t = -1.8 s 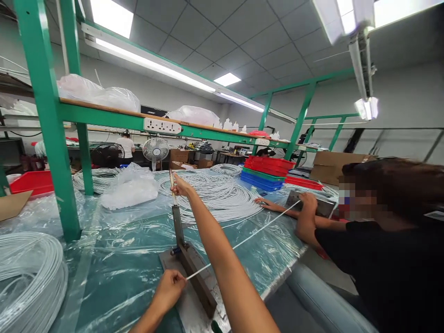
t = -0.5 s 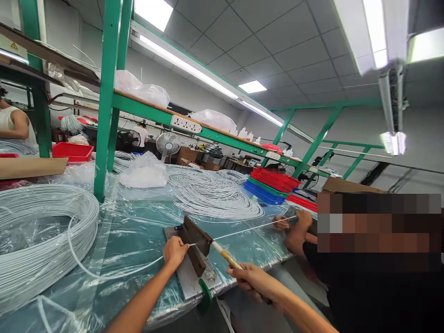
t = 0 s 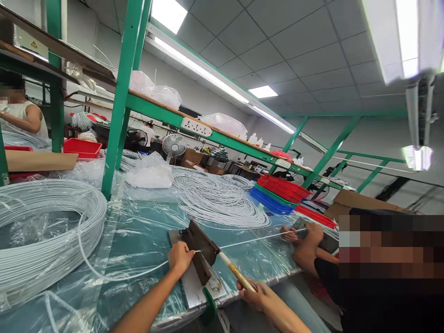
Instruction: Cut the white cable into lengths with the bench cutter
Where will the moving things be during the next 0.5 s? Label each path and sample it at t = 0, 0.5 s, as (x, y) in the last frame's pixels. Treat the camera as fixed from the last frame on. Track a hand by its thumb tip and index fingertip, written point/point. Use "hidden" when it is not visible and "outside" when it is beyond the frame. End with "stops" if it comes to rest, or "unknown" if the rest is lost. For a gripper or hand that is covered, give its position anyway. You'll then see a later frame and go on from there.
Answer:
white cable: (194, 253) (183, 256)
right hand: (235, 299)/(238, 301) (255, 265)/(237, 261)

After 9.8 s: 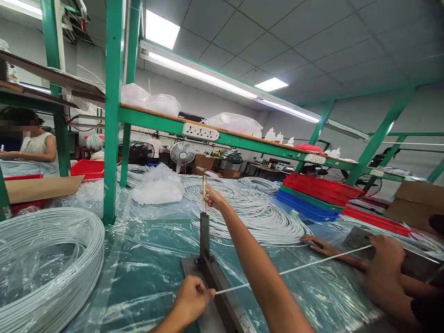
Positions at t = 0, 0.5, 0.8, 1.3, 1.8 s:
bench cutter lever blade with wooden handle: (205, 212) (231, 256) (264, 309) (256, 308) (259, 316)
white cable: (214, 293) (212, 294) (210, 295) (212, 296) (204, 292)

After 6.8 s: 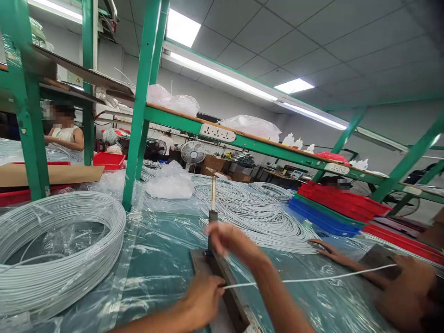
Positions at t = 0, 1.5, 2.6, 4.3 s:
bench cutter lever blade with wooden handle: (213, 211) (268, 292) (270, 308) hidden
right hand: (217, 215)/(215, 229) (285, 307)/(273, 288) outside unknown

